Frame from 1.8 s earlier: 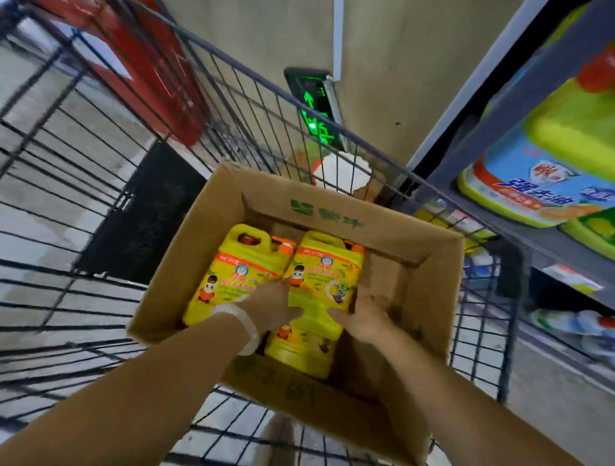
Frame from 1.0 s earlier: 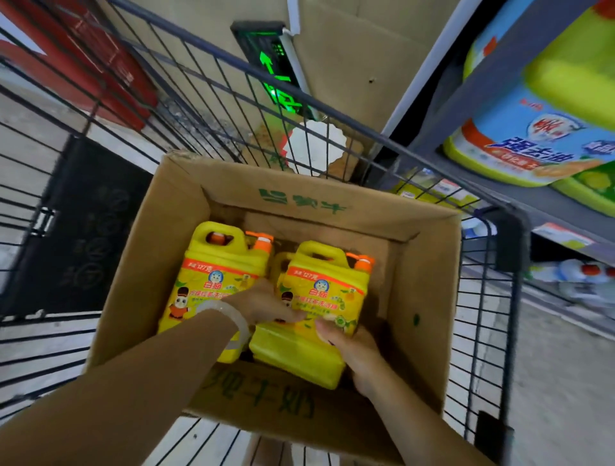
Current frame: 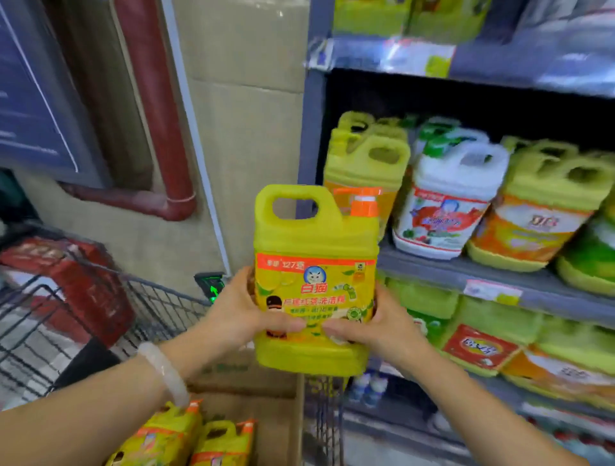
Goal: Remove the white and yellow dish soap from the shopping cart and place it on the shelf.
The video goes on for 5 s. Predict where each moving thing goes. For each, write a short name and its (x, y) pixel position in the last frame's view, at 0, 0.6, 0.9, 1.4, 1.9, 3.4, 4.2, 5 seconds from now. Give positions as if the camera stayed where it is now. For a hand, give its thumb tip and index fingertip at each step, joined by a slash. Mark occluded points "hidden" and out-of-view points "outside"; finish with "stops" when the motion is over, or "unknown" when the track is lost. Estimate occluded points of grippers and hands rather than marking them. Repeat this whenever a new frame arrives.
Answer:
yellow dish soap jug with orange pump: (315, 281) outside outside outside outside outside outside outside
left hand: (301, 328)/(282, 275) outside/(561, 21) outside outside outside outside outside outside
right hand: (321, 328)/(339, 282) outside/(602, 36) outside outside outside (458, 7)/outside (460, 8)/(498, 10) unknown

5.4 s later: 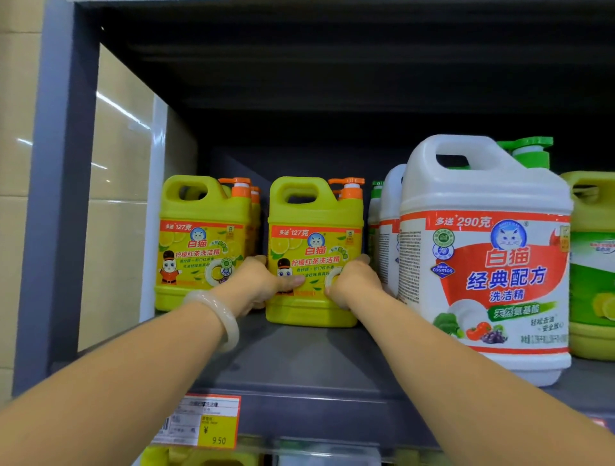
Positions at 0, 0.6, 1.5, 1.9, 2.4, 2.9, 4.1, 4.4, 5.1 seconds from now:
left hand: (307, 275)/(280, 266) (275, 282)/(249, 264) (215, 283)/(168, 260) (219, 293)/(178, 261) (217, 300)/(184, 264) (268, 280)/(241, 255) (256, 322)/(238, 263) (158, 353)/(150, 280) unknown
right hand: (333, 284)/(359, 265) (334, 277)/(366, 234) (209, 304)/(247, 262) (207, 311)/(253, 270) (214, 316)/(259, 262) (303, 309)/(313, 290) (288, 334)/(306, 280) (168, 363)/(198, 286) unknown

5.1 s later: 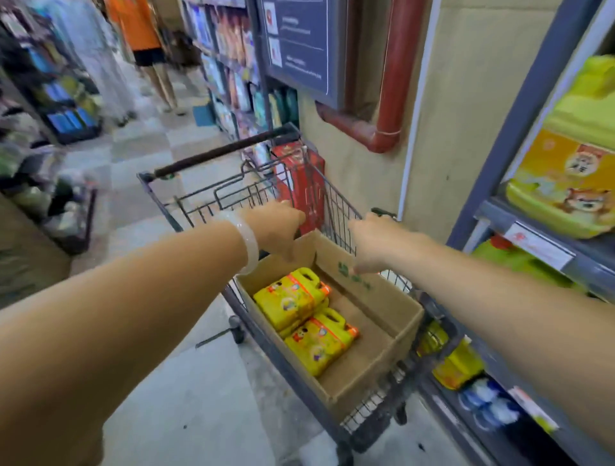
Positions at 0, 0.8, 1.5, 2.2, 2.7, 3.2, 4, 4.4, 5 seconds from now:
yellow dish soap jug with orange pump: (291, 298) (289, 295) (308, 302) (437, 209) hidden outside outside outside outside
left hand: (296, 260)/(298, 223) (282, 288)/(279, 278) (295, 304)/(293, 291) (400, 243)/(400, 201) outside outside outside outside outside
right hand: (349, 268)/(355, 235) (287, 300)/(305, 305) (301, 294)/(316, 307) (431, 236)/(469, 220) unknown

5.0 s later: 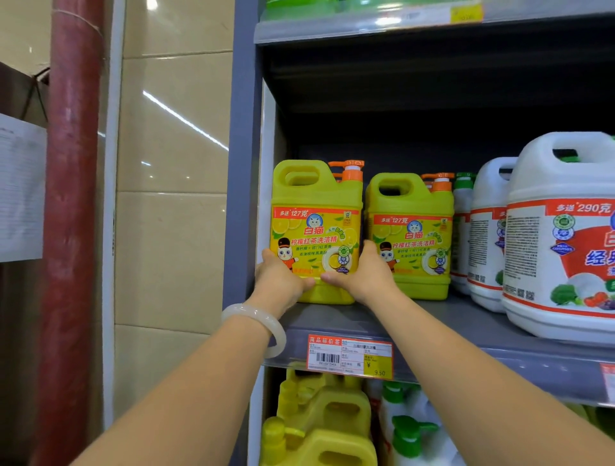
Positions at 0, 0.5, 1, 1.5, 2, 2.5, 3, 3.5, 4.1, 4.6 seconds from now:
yellow dish soap jug with orange pump: hidden hidden hidden hidden hidden hidden hidden outside (447, 202) (426, 243)
left hand: (314, 279)/(282, 256) (205, 397)/(195, 337) unknown
right hand: (320, 275)/(358, 248) (210, 418)/(233, 337) unknown

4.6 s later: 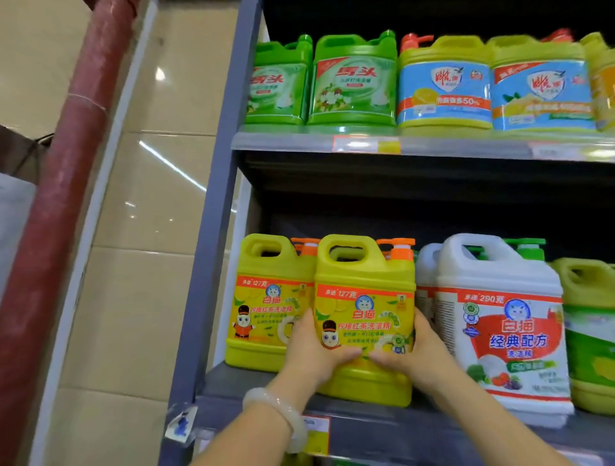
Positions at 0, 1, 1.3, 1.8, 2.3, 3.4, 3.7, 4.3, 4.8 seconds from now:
left hand: (361, 353)/(328, 312) (334, 356)/(316, 344) (331, 350)/(316, 344) (337, 349)/(323, 338) outside/(179, 407) unknown
right hand: (364, 355)/(384, 310) (367, 352)/(399, 317) (366, 351)/(400, 317) (370, 352)/(403, 318) outside/(209, 430) unknown

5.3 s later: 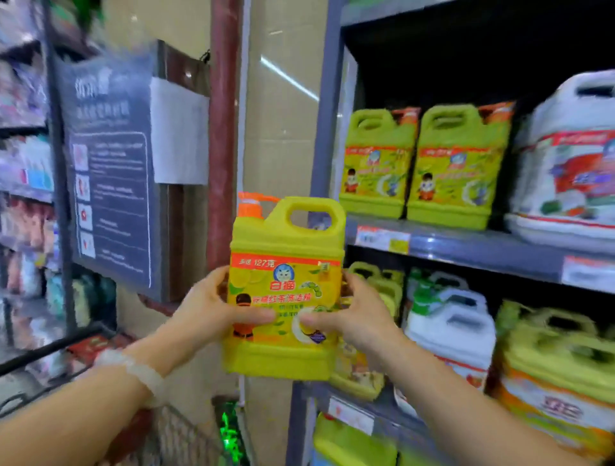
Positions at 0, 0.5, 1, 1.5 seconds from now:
yellow dish soap jug with orange pump: (285, 288) (402, 132) (408, 169) (409, 169)
left hand: (281, 323)/(258, 277) (390, 158)/(377, 129) (399, 182)/(385, 159) (394, 196)/(374, 165)
right hand: (302, 326)/(319, 280) (409, 161)/(428, 129) (413, 185)/(436, 158) (410, 197)/(446, 165)

